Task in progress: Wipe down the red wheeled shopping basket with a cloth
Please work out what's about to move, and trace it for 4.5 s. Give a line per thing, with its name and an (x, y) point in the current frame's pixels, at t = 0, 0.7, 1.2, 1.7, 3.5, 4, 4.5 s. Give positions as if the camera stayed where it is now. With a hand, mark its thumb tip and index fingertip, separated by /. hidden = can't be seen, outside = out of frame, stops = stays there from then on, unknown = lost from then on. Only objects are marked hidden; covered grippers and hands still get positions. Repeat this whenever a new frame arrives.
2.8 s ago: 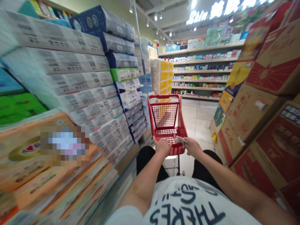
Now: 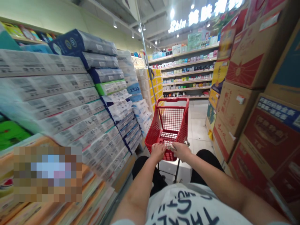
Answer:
red wheeled shopping basket: (169, 129) (173, 129) (174, 131) (171, 131) (179, 132) stops
left hand: (165, 146)/(166, 148) (165, 144)/(163, 149) (172, 148)/(171, 151) (168, 149)/(168, 151) (168, 144)/(167, 148) unknown
right hand: (172, 148)/(173, 149) (174, 145)/(174, 145) (176, 145)/(170, 140) (176, 144)/(172, 144) (176, 145)/(175, 144) (172, 147)/(171, 147) (170, 144)/(168, 143)

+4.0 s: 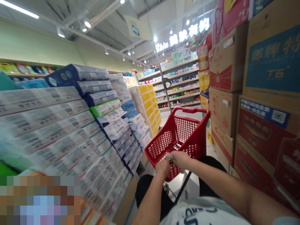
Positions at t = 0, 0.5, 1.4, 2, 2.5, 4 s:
red wheeled shopping basket: (178, 142) (177, 141) (177, 140) (179, 142) (177, 144) (185, 148)
grayish cleaning cloth: (169, 157) (171, 158) (176, 155) (176, 161) (170, 163) (167, 164)
right hand: (174, 160)/(172, 160) (172, 157)/(169, 156) (175, 149)/(178, 148) (177, 152)/(179, 151) (172, 152)/(176, 153) (176, 154)/(184, 154)

